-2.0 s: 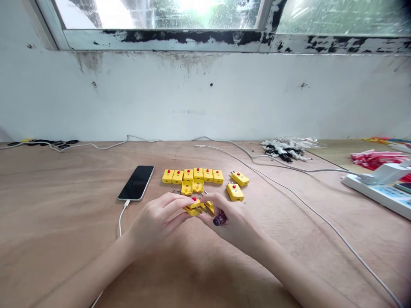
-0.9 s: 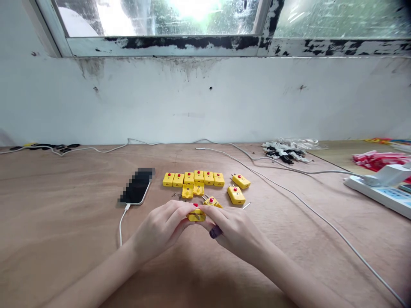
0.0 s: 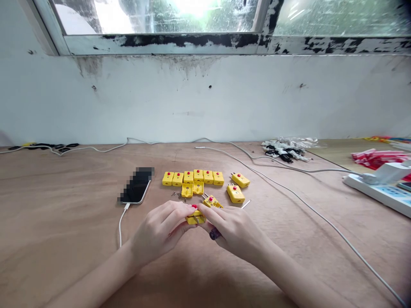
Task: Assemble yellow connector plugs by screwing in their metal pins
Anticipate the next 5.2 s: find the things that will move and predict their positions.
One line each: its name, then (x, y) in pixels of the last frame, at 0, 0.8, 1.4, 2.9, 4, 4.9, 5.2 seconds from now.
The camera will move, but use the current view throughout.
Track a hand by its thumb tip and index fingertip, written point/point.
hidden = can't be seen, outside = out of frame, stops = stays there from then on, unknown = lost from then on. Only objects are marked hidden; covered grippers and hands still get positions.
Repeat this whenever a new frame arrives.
small yellow plug cover with round hole: (195, 212) (192, 218) (193, 216) (182, 203) stops
red push-button switch with metal contacts: (195, 208) (192, 216) (194, 216) (196, 218) (197, 214) (196, 212) (197, 210)
small screwdriver with purple and red handle: (215, 234) (212, 219) (210, 219) (205, 219) (213, 217) (220, 218) (222, 216)
left hand: (192, 221)/(198, 214) (193, 230)/(197, 216) (194, 226)/(196, 212) (192, 230)/(199, 211) (188, 219)/(192, 218) (190, 216)/(193, 215) (192, 212)/(195, 210)
right hand: (209, 219)/(196, 209) (202, 225)/(200, 217) (203, 226)/(198, 216) (196, 221)/(194, 219) (195, 216)/(195, 218) (199, 219)/(191, 214) (198, 214)/(191, 210)

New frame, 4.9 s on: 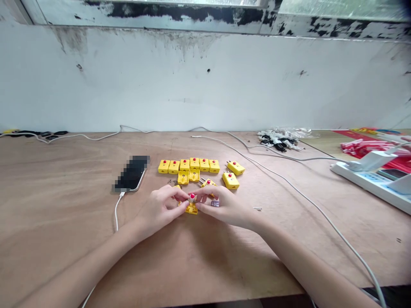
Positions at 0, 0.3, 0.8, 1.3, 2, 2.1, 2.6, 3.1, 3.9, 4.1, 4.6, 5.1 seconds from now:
red push-button switch with metal contacts: (192, 198) (193, 195) (193, 191) (189, 187) (189, 190) (190, 191) (190, 189) (190, 190) (194, 202) stops
left hand: (186, 201)/(189, 201) (188, 197)/(191, 195) (188, 198)/(191, 193) (190, 190)/(184, 191) (191, 195)/(184, 195) (190, 195)/(184, 195) (191, 193)/(185, 192) (191, 194)/(184, 193) (184, 206)/(189, 207) stops
right hand: (195, 204)/(186, 199) (194, 199)/(186, 196) (195, 190)/(187, 192) (194, 194)/(196, 195) (191, 196)/(196, 199) (192, 196)/(196, 199) (191, 196)/(194, 197) (192, 196)/(194, 202) (196, 204)/(194, 204) (195, 204)/(192, 203) (194, 202)/(191, 202) (195, 201)/(190, 201)

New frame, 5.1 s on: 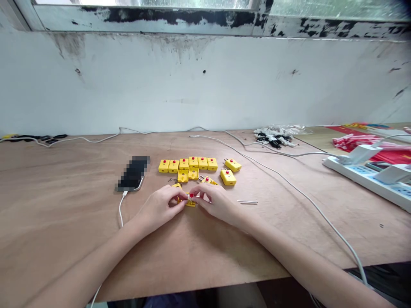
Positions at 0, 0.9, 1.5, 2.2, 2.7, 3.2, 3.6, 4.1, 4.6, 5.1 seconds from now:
left hand: (184, 201)/(188, 201) (183, 200)/(186, 202) (183, 200)/(187, 200) (183, 200)/(186, 201) (182, 201)/(187, 201) (183, 202)/(184, 204) (187, 199)/(195, 195) (189, 196)/(192, 198) (189, 198)/(190, 200) (190, 200)/(190, 201)
right hand: (194, 197)/(190, 198) (196, 197)/(189, 197) (196, 196)/(189, 196) (198, 195)/(188, 197) (194, 196)/(188, 198) (197, 195)/(191, 196) (201, 198)/(195, 202) (201, 198)/(199, 208) (201, 199)/(197, 201) (200, 200)/(200, 207)

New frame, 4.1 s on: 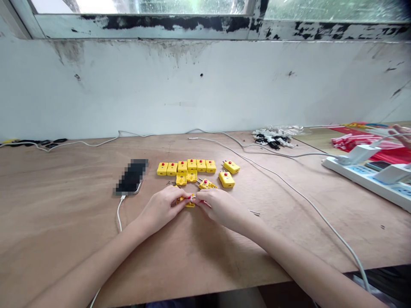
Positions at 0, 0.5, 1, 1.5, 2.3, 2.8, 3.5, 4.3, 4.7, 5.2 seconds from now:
left hand: (187, 200)/(191, 201) (188, 201)/(189, 203) (189, 203)/(189, 205) (184, 203)/(189, 203) (185, 203)/(189, 205) (190, 208)/(187, 206) stops

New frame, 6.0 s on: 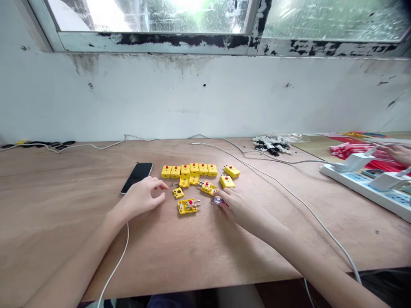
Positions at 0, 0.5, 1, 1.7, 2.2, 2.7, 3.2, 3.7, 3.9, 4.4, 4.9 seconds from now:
small yellow plug cover with round hole: (178, 193) (179, 189) (190, 202) (191, 203) (192, 203) (191, 203) (192, 203) (191, 203) (191, 202) (191, 206) (190, 207)
small screwdriver with purple and red handle: (219, 201) (219, 176) (214, 167) (207, 205) (208, 203) (206, 204) (206, 201) (205, 201) (206, 202) (205, 205) (202, 209)
left hand: (163, 193)/(167, 190) (180, 193)/(179, 186) (190, 208)/(192, 202) (191, 211)/(193, 202) (192, 209)/(194, 203) (194, 206)/(193, 204) (194, 207)/(191, 204) (191, 208)/(195, 203) (190, 206)/(195, 202) (182, 211)/(187, 211) (188, 212)/(186, 213)
right hand: (221, 199)/(216, 200) (218, 175)/(213, 177) (212, 170)/(208, 163) (205, 205)/(200, 205) (204, 204)/(201, 207) (202, 206)/(199, 210) (198, 204)/(197, 202) (205, 208)/(196, 200) (202, 207)/(197, 204) (202, 209)/(192, 208) (198, 207)/(194, 214)

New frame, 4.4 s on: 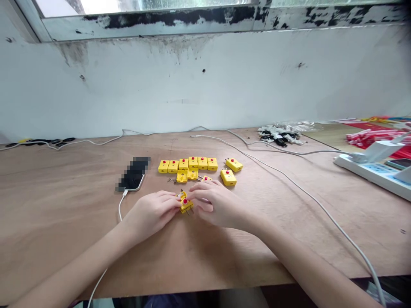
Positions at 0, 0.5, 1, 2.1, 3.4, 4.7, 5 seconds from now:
yellow connector plug base shell: (185, 203) (183, 203) (186, 201) (186, 201) (193, 204) stops
left hand: (178, 208)/(184, 208) (183, 209)/(183, 210) (183, 207)/(184, 208) (178, 206)/(182, 208) (186, 215)/(180, 207) (179, 202)/(180, 208) (179, 203)/(180, 208)
right hand: (199, 205)/(189, 205) (195, 203)/(191, 211) (195, 201)/(193, 208) (195, 204)/(189, 208) (186, 211)/(181, 203) (193, 210)/(184, 201) (193, 209)/(184, 202)

